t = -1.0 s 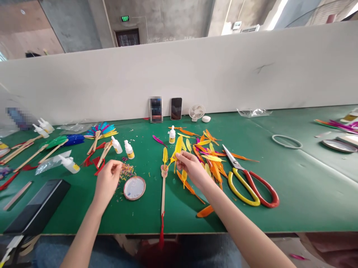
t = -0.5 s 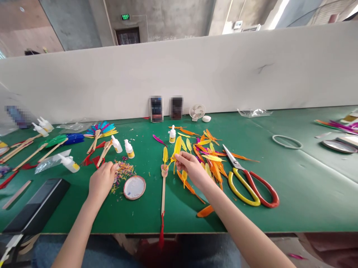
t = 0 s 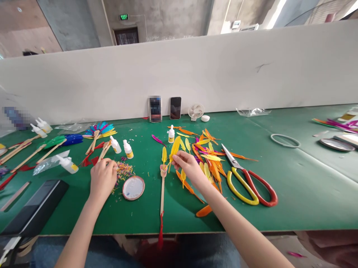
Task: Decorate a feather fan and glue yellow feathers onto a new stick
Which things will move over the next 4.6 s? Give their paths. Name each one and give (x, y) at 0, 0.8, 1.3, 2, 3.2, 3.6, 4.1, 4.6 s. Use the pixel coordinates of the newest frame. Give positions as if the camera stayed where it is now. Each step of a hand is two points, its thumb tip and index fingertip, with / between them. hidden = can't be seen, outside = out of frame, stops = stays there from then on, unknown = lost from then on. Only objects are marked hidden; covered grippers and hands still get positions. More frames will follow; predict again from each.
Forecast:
wooden fan stick with red tassel and yellow feathers: (163, 188) (163, 188) (170, 191) (175, 171) (174, 175) (176, 177) stops
yellow feather: (175, 147) (147, 146) (138, 148) (128, 149) (145, 146) (146, 147) (148, 147) (150, 148)
left hand: (115, 166)/(116, 168) (159, 157)/(156, 162) (151, 154)/(152, 159) (144, 150)/(148, 156) (159, 150)/(156, 150) (161, 152)/(158, 153) (163, 153)/(160, 154) (168, 156)/(164, 158)
right hand: (171, 155)/(175, 162) (163, 166)/(164, 169) (166, 176)/(161, 170) (167, 163)/(169, 160) (165, 161)/(167, 162) stops

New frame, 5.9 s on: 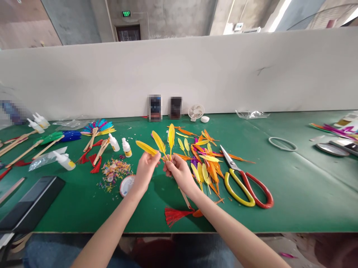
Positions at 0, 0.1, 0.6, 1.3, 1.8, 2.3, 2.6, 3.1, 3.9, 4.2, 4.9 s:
left hand: (159, 151)/(158, 153) (147, 145)/(149, 147) (130, 138)/(129, 145) (136, 158)/(139, 156) (167, 151)/(165, 156) (167, 150)/(163, 156) (166, 150)/(162, 155) (164, 150)/(160, 154) (169, 153)/(165, 157) (167, 153)/(165, 155) (165, 153)/(162, 155)

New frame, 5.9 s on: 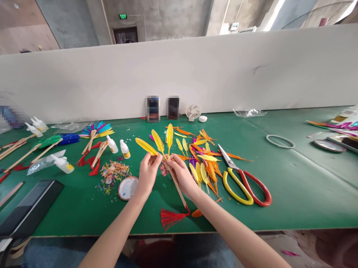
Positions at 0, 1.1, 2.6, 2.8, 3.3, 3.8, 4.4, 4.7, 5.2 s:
yellow feather: (147, 147) (151, 147) (157, 143) (157, 143) (157, 142) (150, 146) (153, 145) (155, 143) (161, 138)
left hand: (163, 154)/(161, 157) (166, 157)/(164, 157) (174, 162)/(172, 162) (174, 162)/(172, 162) (170, 159)/(172, 162) (172, 160)/(166, 164) (174, 161)/(166, 165) (171, 157)/(170, 163) (166, 156)/(176, 166)
right hand: (166, 160)/(168, 163) (171, 153)/(172, 158) (175, 152)/(178, 157) (175, 152)/(178, 158) (175, 152)/(178, 157) (174, 150)/(171, 159) (168, 155)/(173, 164) (170, 154)/(174, 163) (175, 151)/(176, 159)

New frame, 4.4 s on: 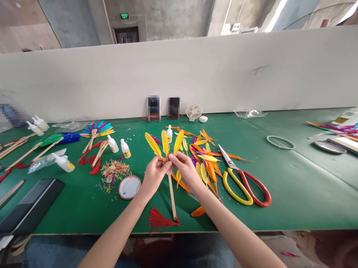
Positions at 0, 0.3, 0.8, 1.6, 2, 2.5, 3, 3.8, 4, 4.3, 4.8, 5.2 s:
wooden fan stick with red tassel and yellow feathers: (170, 182) (171, 180) (172, 177) (158, 169) (160, 170) (160, 170) (156, 165) stops
yellow feather: (153, 144) (156, 142) (162, 138) (153, 130) (158, 130) (158, 129) (150, 127) (140, 128) (137, 129) (135, 130) (137, 130) (139, 130)
left hand: (174, 161)/(166, 165) (171, 157)/(170, 162) (167, 155)/(176, 165) (160, 153)/(167, 161) (163, 155)/(168, 166) (162, 154)/(165, 169) (147, 149)/(166, 154) (162, 154)/(162, 149) (164, 155)/(162, 151) (164, 156)/(161, 155) (165, 156)/(161, 157) (165, 157)/(162, 159)
right hand: (169, 154)/(173, 164) (171, 153)/(175, 163) (175, 150)/(177, 159) (168, 155)/(166, 159) (166, 157)/(164, 159) (167, 157)/(166, 158) (181, 149)/(180, 149) (210, 147)/(206, 147) (209, 144)/(203, 144) (190, 153)/(187, 153) (187, 158)/(185, 160) (200, 159)/(201, 163)

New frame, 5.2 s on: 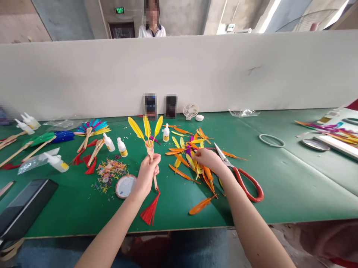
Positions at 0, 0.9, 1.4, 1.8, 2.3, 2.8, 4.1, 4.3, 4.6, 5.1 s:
wooden fan stick with red tassel and yellow feathers: (152, 163) (154, 163) (147, 162) (143, 160) (155, 163) (159, 165) (159, 165) (161, 166) (159, 166) (162, 167)
yellow feather: (136, 128) (132, 130) (121, 133) (115, 133) (143, 127) (151, 127) (150, 128) (156, 128) (149, 127) (160, 128)
yellow feather: hidden (163, 154) (154, 156) (150, 157) (164, 159) (172, 151) (172, 144) (174, 146) (169, 146) (169, 156)
yellow feather: (191, 162) (169, 152) (177, 150) (189, 145) (181, 147) (182, 144) stops
left hand: (163, 156)/(159, 157) (167, 160)/(159, 159) (156, 156)/(148, 158) (151, 156)/(145, 158) (166, 156)/(163, 159) (172, 160)/(168, 164) (172, 159)/(166, 165) (174, 160)/(168, 166) (170, 159)/(164, 166) (175, 163)/(169, 168)
right hand: (196, 157)/(197, 161) (169, 152)/(173, 153) (178, 149)/(184, 152) (186, 146)/(190, 149) (181, 146)/(185, 148) (176, 148)/(179, 148) (166, 153)/(170, 160) (176, 146)/(178, 156) (179, 144)/(177, 155) (182, 142)/(184, 152)

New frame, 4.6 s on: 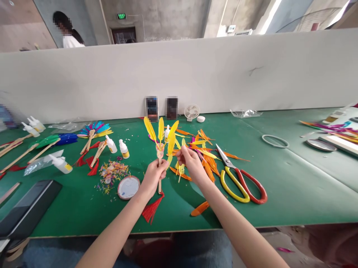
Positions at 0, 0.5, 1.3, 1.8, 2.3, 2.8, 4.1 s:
yellow feather: (150, 129) (161, 129) (149, 131) (146, 130) (149, 130) (152, 130) (147, 132)
yellow feather: (171, 147) (170, 157) (169, 160) (168, 163) (168, 164) hidden hidden
yellow feather: (184, 145) (183, 145) (188, 139) (185, 142) (181, 146) (176, 146) (175, 143)
right hand: (180, 145)/(178, 156) (183, 143)/(185, 153) (177, 149)/(176, 154) (173, 152)/(179, 157) (168, 156)/(172, 162) (166, 158)/(173, 160) (167, 158)/(173, 163)

